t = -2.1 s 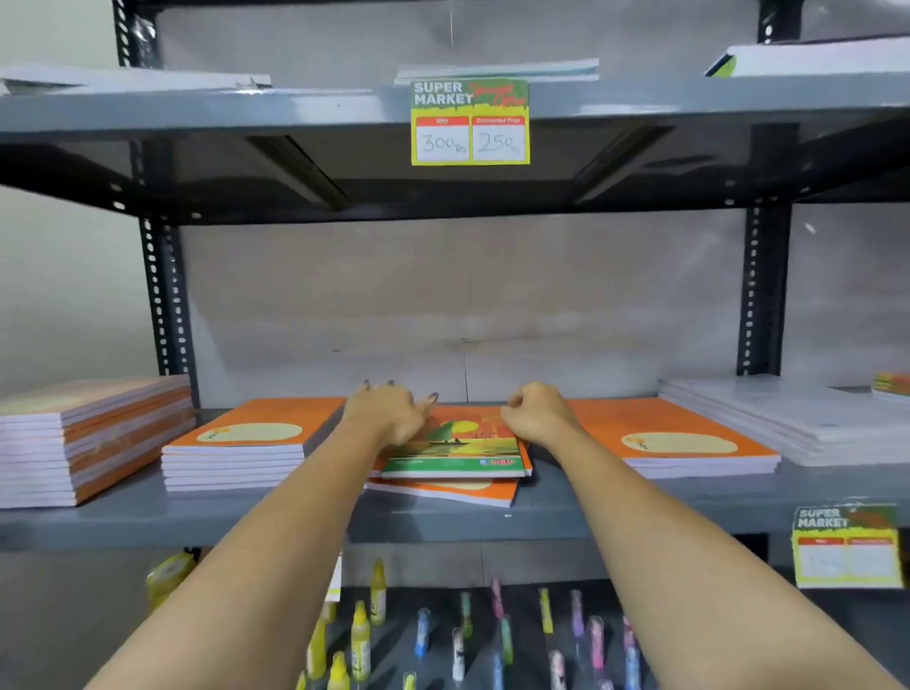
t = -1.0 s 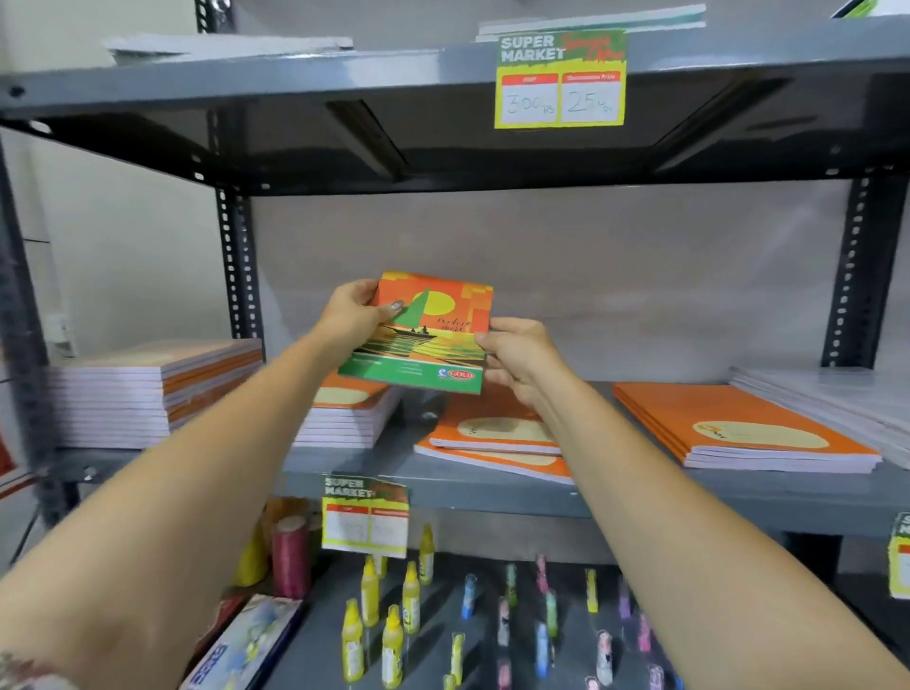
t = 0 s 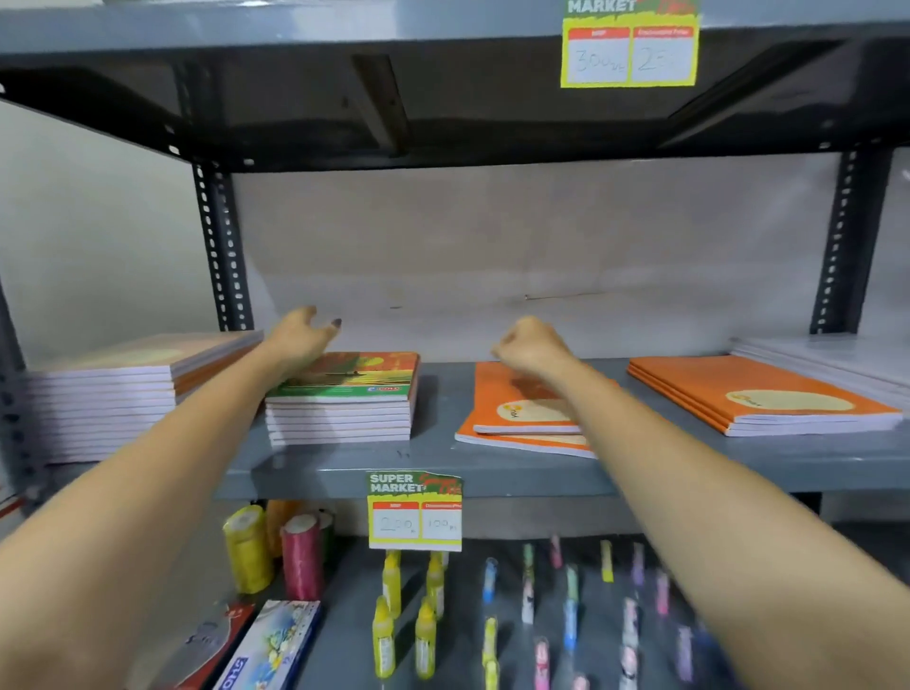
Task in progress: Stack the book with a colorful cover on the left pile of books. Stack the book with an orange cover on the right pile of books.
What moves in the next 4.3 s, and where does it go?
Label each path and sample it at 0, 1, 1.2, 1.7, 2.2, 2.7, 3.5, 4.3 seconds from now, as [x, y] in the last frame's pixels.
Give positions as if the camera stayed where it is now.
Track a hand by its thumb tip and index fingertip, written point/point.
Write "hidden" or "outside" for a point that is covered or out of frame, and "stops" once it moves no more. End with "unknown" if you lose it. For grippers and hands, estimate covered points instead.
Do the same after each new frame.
orange notebook with oval label: [523, 397] [574, 302] [576, 282] [720, 325] [749, 379] stops
colorful sailboat notebook: hidden [569, 407] [569, 407] [569, 407] [569, 407] [571, 405] [575, 331] [362, 313]
left hand: [341, 322]/[316, 310] [505, 314]/[483, 279] [508, 305]/[489, 270] [685, 333]/[672, 321] [708, 376]/[689, 390] [528, 377]/[486, 370] [537, 327]/[517, 300] [322, 307]/[324, 304]
right hand: [500, 353]/[507, 366] [629, 318]/[623, 296] [639, 305]/[641, 277] [784, 323]/[773, 304] [817, 377]/[815, 369] [599, 379]/[596, 367] [600, 342]/[629, 302] [400, 314]/[400, 322]

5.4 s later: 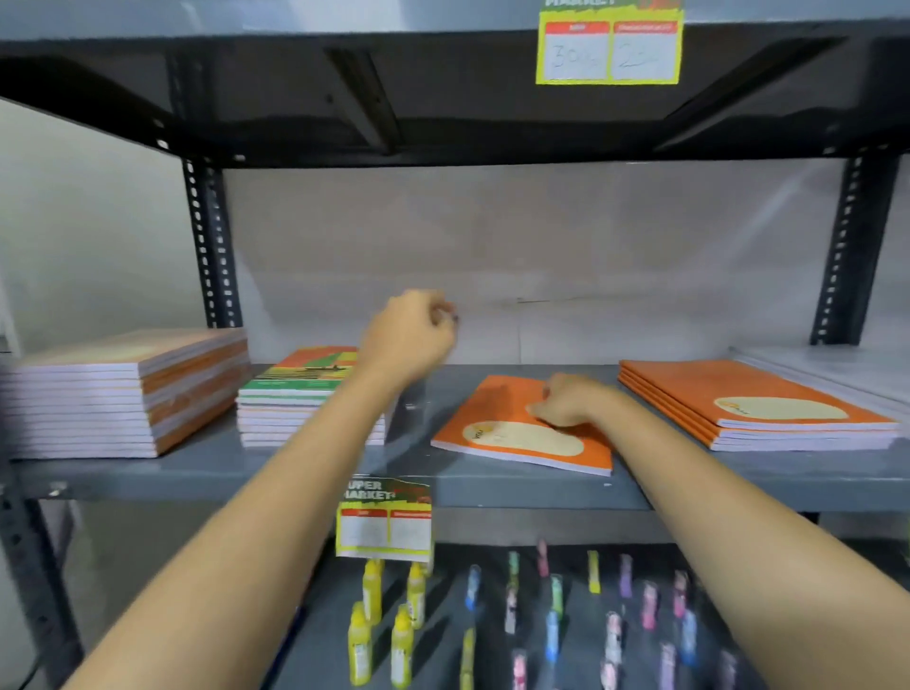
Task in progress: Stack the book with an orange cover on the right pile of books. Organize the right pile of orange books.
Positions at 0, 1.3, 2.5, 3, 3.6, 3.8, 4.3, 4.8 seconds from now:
orange notebook with oval label: [526, 423] [582, 307] [806, 390] [810, 393] [827, 394] stops
pile of large orange notebooks: [758, 415] [758, 415] [757, 422] [763, 424] [777, 424] [779, 423] [780, 423] [793, 423]
left hand: [445, 321]/[453, 318] [505, 314]/[495, 302] [791, 420]/[712, 388] [753, 428]/[705, 393] [748, 420]/[712, 394] [750, 419]/[712, 393] [744, 424]/[719, 397] [739, 380]/[716, 434]
right hand: [529, 403]/[548, 400] [631, 313]/[622, 300] [875, 416]/[858, 376] [892, 435]/[877, 405] [901, 426]/[900, 391] [900, 421]/[892, 406] [900, 429]/[890, 410] outside/[891, 410]

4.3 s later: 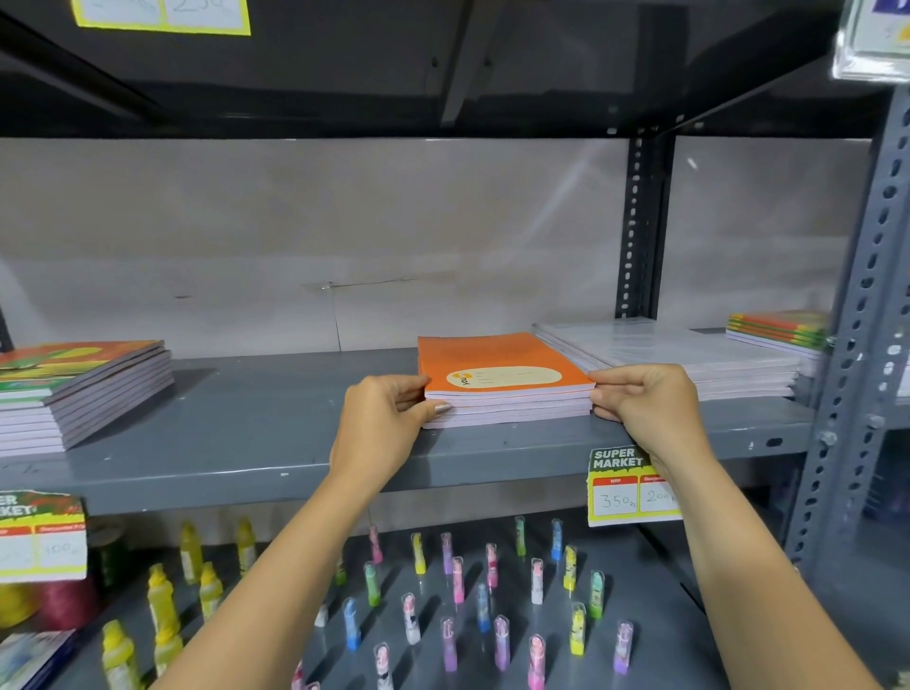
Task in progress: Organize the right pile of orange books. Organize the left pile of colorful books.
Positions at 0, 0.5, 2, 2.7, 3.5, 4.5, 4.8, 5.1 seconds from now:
colorful sailboat notebook: [57, 366] [57, 366] [57, 366] [57, 366] [57, 366] outside outside outside
orange notebook with oval label: [496, 363] [496, 364] [492, 364] [358, 372] [324, 372] stops
pile of large orange notebooks: [502, 396] [502, 396] [500, 394] [360, 403] [334, 401] stops
pile of small notebooks: [60, 408] [60, 408] [60, 408] [60, 408] [60, 408] outside outside outside
left hand: [440, 400]/[430, 374] [413, 356]/[416, 412] [404, 308]/[436, 354] [277, 318]/[328, 371] outside outside outside outside
right hand: [594, 394]/[589, 377] [614, 400]/[594, 376] [555, 324]/[544, 351] [418, 348]/[405, 369] [28, 394]/[54, 363] [36, 395]/[52, 375] [39, 394]/[50, 377] [23, 356]/[45, 358]

